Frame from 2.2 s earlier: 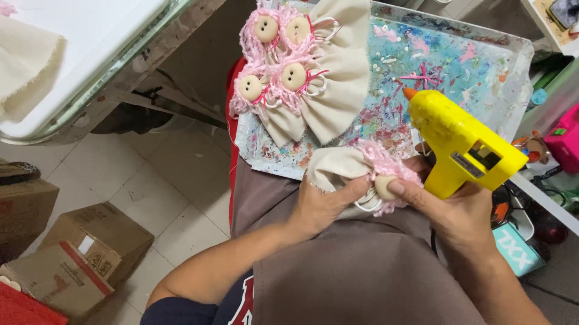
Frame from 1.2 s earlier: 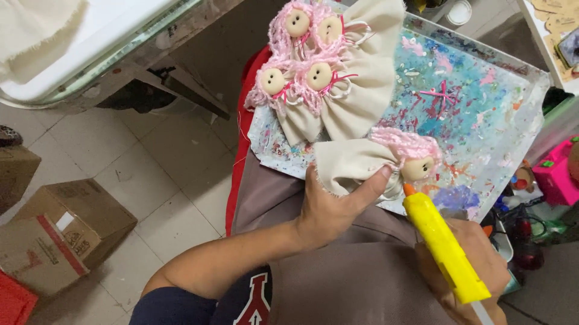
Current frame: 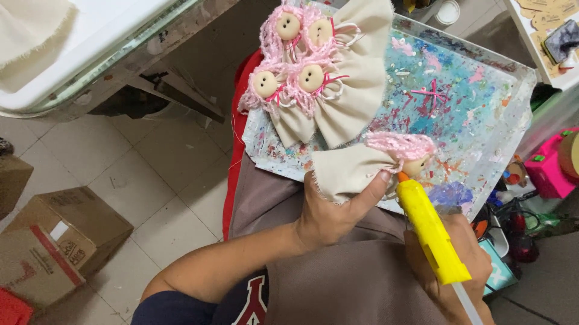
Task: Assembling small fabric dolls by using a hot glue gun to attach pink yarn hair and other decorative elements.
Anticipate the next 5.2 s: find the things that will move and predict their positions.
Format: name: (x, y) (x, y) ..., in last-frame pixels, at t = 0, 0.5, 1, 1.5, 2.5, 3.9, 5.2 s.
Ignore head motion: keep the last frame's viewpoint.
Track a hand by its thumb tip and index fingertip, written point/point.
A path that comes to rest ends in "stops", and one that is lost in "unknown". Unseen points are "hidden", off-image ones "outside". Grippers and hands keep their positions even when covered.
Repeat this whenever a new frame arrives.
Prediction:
yellow hot glue gun: (431, 231) (432, 229) (547, 214) (497, 147) (505, 154) stops
cream fabric doll with pink yarn hair: (373, 167) (373, 166) (375, 165) (378, 173) (384, 175) (383, 175) (394, 184)
left hand: (382, 188)/(335, 157) (383, 186)/(332, 158) (381, 177)/(346, 156) (381, 183)/(342, 154) (399, 184)/(389, 164) (381, 200)/(322, 154) (388, 180)/(397, 172)
right hand: (415, 231)/(428, 224) (414, 233)/(433, 226) (452, 223)/(481, 204) (420, 176)/(450, 155) (425, 179)/(453, 161) (428, 185)/(455, 161) (425, 186)/(463, 155)

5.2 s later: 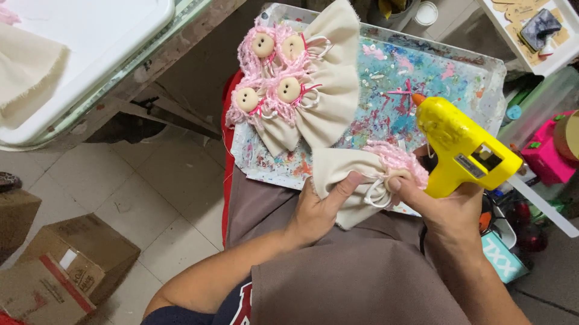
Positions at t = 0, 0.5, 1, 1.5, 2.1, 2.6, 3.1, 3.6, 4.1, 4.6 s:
yellow hot glue gun: (461, 144) (521, 158) (448, 209) (463, 131) (471, 136) (486, 199) (460, 149) (470, 157) (428, 212) (427, 209)
cream fabric doll with pink yarn hair: (366, 181) (351, 154) (342, 153) (355, 168) (355, 167) (346, 167) (357, 176) (354, 171) (349, 162) (349, 161)
left hand: (358, 177)/(369, 170) (329, 159)/(349, 144) (336, 170)/(336, 143) (360, 178)/(358, 149) (355, 172)/(353, 147) (349, 172)/(346, 148) (365, 184)/(363, 158) (358, 180)/(356, 149) (351, 174)/(347, 148) (353, 174)/(347, 147)
right hand: (395, 180)/(428, 148) (477, 184)/(477, 141) (417, 223)/(416, 201) (384, 156)/(416, 137) (421, 158)/(423, 134) (431, 203)/(447, 148) (387, 166)/(416, 148) (417, 171)/(425, 154) (409, 229)/(414, 201) (405, 227)/(405, 212)

